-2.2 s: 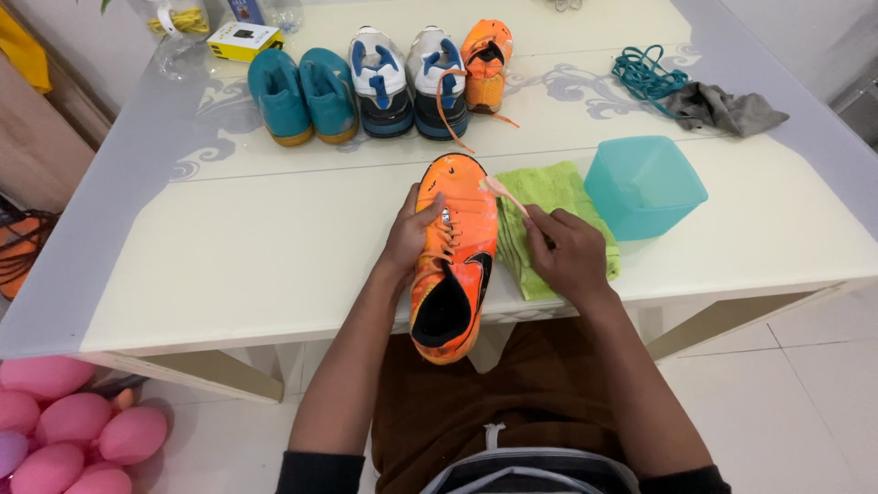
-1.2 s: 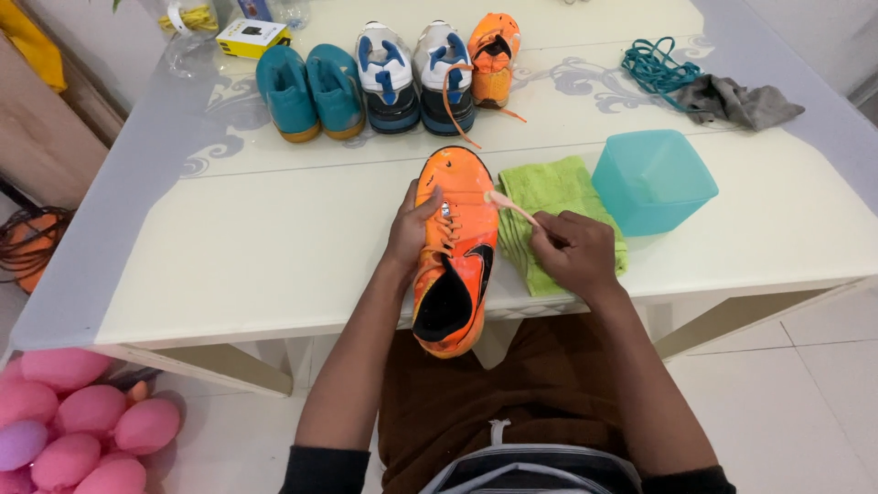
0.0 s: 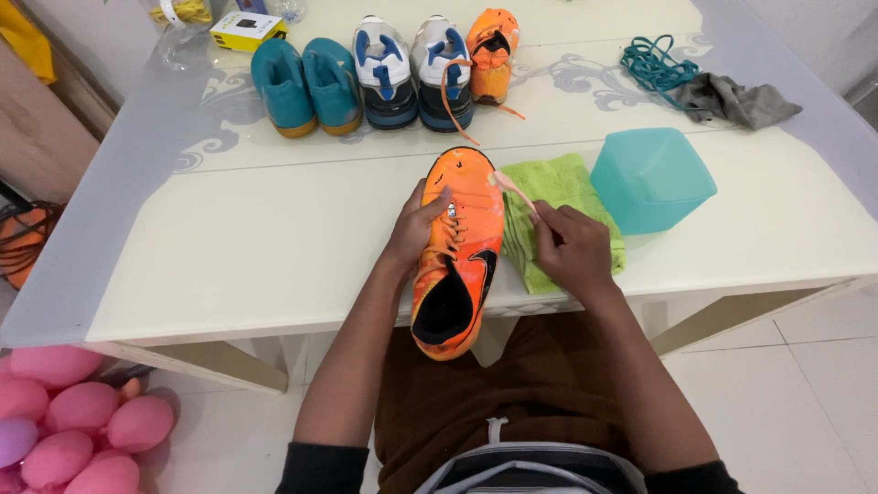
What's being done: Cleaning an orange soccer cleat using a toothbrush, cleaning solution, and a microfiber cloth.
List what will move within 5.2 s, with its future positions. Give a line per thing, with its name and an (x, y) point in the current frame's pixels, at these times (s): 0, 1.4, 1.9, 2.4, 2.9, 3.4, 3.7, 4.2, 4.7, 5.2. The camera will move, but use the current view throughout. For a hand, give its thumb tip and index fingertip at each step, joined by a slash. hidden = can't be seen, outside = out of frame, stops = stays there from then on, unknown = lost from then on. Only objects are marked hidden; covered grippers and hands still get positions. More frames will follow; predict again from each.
orange soccer cleat: (460, 251) (455, 254) (452, 245) (450, 246) (452, 245) (445, 231) (449, 224) stops
pink toothbrush: (525, 200) (519, 202) (516, 214) (516, 222) (519, 208) (511, 197) (515, 198) (507, 207) (509, 217) (510, 229)
left hand: (444, 190)/(448, 183) (448, 193)/(431, 176) (438, 183)/(438, 167) (442, 184)/(427, 170) (439, 185)/(443, 173) (426, 161)/(407, 162) (434, 148)/(416, 127) (438, 158)/(414, 141) stops
right hand: (535, 217)/(528, 211) (530, 217)/(526, 214) (523, 226)/(518, 219) (522, 229)/(517, 223) (527, 222)/(523, 217) (522, 214)/(515, 200) (525, 218)/(518, 202) (515, 225)/(512, 211) (516, 230)/(511, 220) (518, 241)/(512, 229)

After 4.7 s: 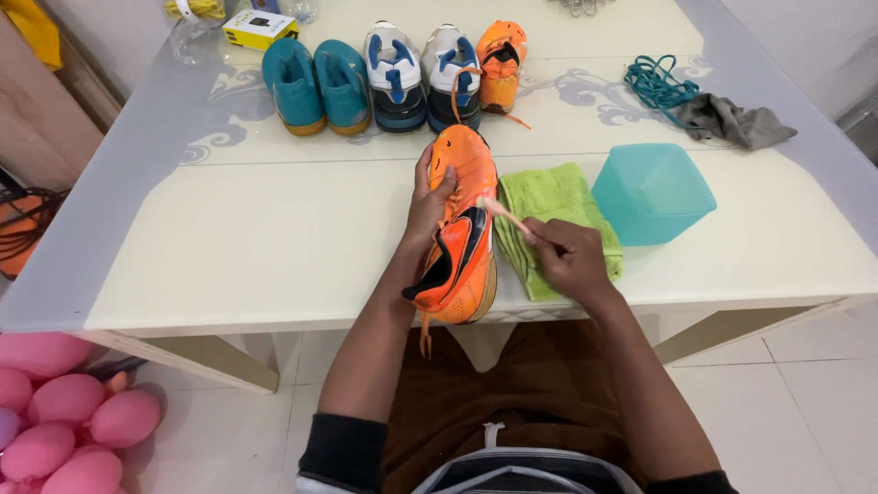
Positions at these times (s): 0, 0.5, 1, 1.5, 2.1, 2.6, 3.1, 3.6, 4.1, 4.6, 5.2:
left hand: (445, 164)/(427, 144) (447, 163)/(428, 144) (441, 161)/(454, 163) (454, 152)/(445, 161) (449, 156)/(450, 160) (447, 165)/(457, 171) (444, 172)/(454, 186) (446, 162)/(448, 165) (442, 167)/(451, 170) (450, 159)/(450, 164) (447, 164)/(459, 168)
right hand: (524, 235)/(519, 225) (525, 247)/(520, 234) (528, 231)/(525, 218) (531, 238)/(523, 229) (531, 236)/(522, 232) (530, 241)/(528, 230) (532, 234)/(529, 231) (532, 243)/(529, 238) stops

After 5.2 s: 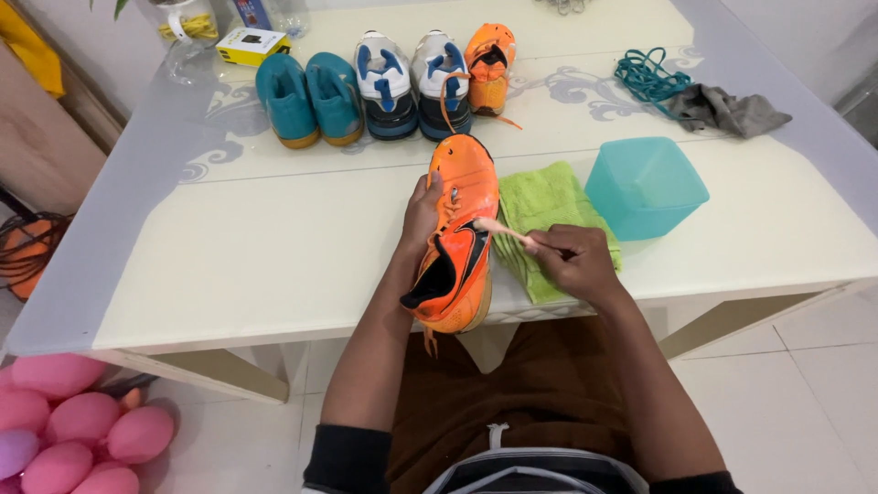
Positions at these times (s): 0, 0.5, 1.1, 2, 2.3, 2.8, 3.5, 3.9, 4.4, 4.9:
right hand: (524, 246)/(522, 237) (528, 233)/(527, 229) (529, 235)/(527, 232) (527, 239)/(528, 233) (530, 233)/(531, 228) (529, 235)/(526, 230) (530, 230)/(532, 222) (528, 232)/(522, 235) (532, 236)/(524, 251) (525, 243)/(522, 253)

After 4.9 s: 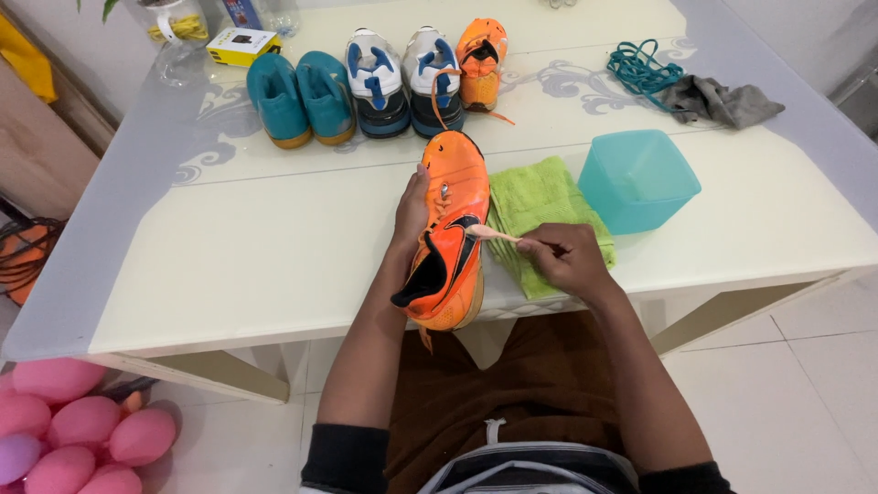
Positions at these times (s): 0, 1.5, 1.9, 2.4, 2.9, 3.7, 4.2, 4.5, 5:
pink toothbrush: (509, 237) (509, 228) (510, 225) (510, 223) (511, 214) (513, 213) (505, 238) (504, 238) (492, 268)
right hand: (518, 239)/(515, 249) (518, 236)/(515, 242) (518, 233)/(519, 241) (517, 233)/(516, 241) (520, 224)/(521, 231) (519, 224)/(523, 229) (516, 242)/(514, 247) (517, 243)/(517, 249) (506, 272)/(516, 272)

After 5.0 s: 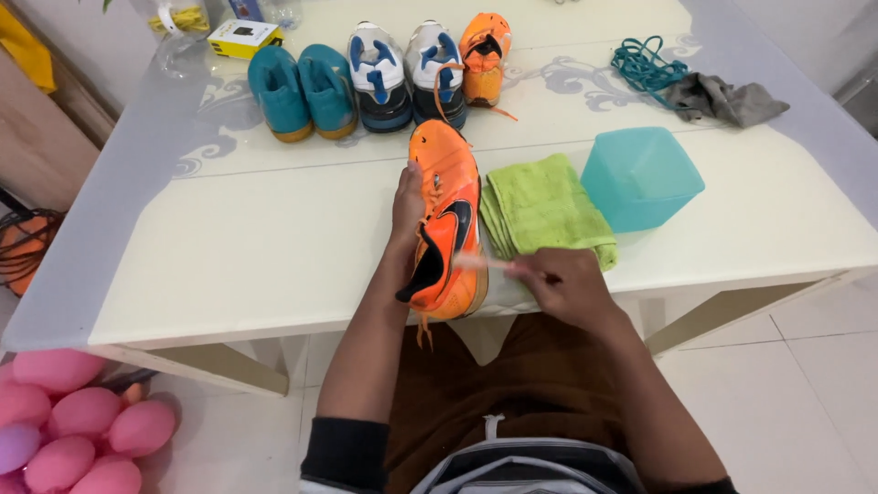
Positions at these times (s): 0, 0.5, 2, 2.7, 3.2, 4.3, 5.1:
pink toothbrush: (495, 263) (497, 253) (487, 302) (482, 304) (489, 271) (492, 282) (493, 279)
left hand: (420, 148)/(419, 153) (415, 155)/(410, 162) (427, 159)/(423, 161) (431, 161)/(426, 164) (432, 162)/(427, 164) (434, 157)/(451, 164) (439, 159)/(454, 170)
right hand: (509, 268)/(519, 269) (508, 280)/(504, 286) (494, 316)/(495, 311) (492, 312)/(493, 309) (494, 287)/(502, 282) (504, 301)/(510, 291) (504, 301)/(510, 294)

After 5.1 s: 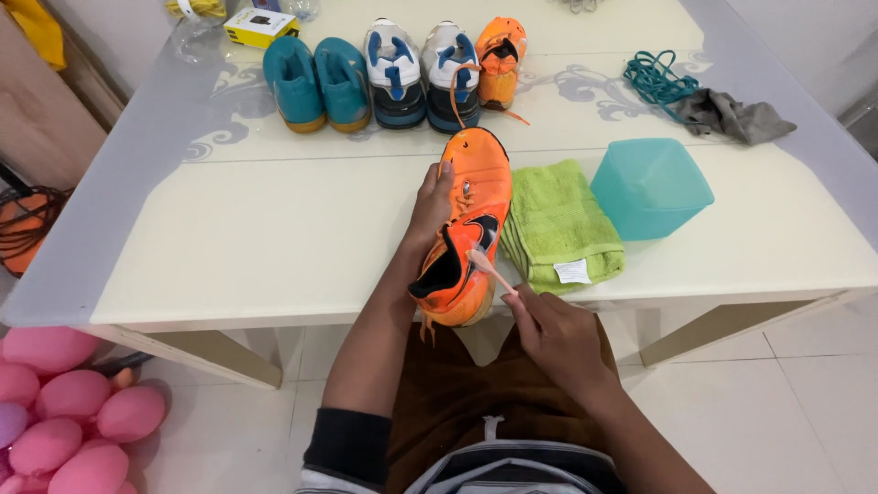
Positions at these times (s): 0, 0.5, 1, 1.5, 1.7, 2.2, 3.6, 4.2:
orange soccer cleat: (468, 228) (467, 229) (466, 228) (467, 226) (466, 227) (467, 228) (458, 232) (454, 239)
pink toothbrush: (501, 279) (493, 278) (505, 295) (500, 283) (506, 291) (503, 286) (704, 166) (653, 188)
right hand: (510, 300)/(517, 294) (505, 292)/(512, 288) (518, 313)/(523, 303) (514, 305)/(521, 296) (522, 311)/(525, 305) (515, 310)/(520, 301) (736, 208)/(741, 193) (691, 192)/(687, 198)

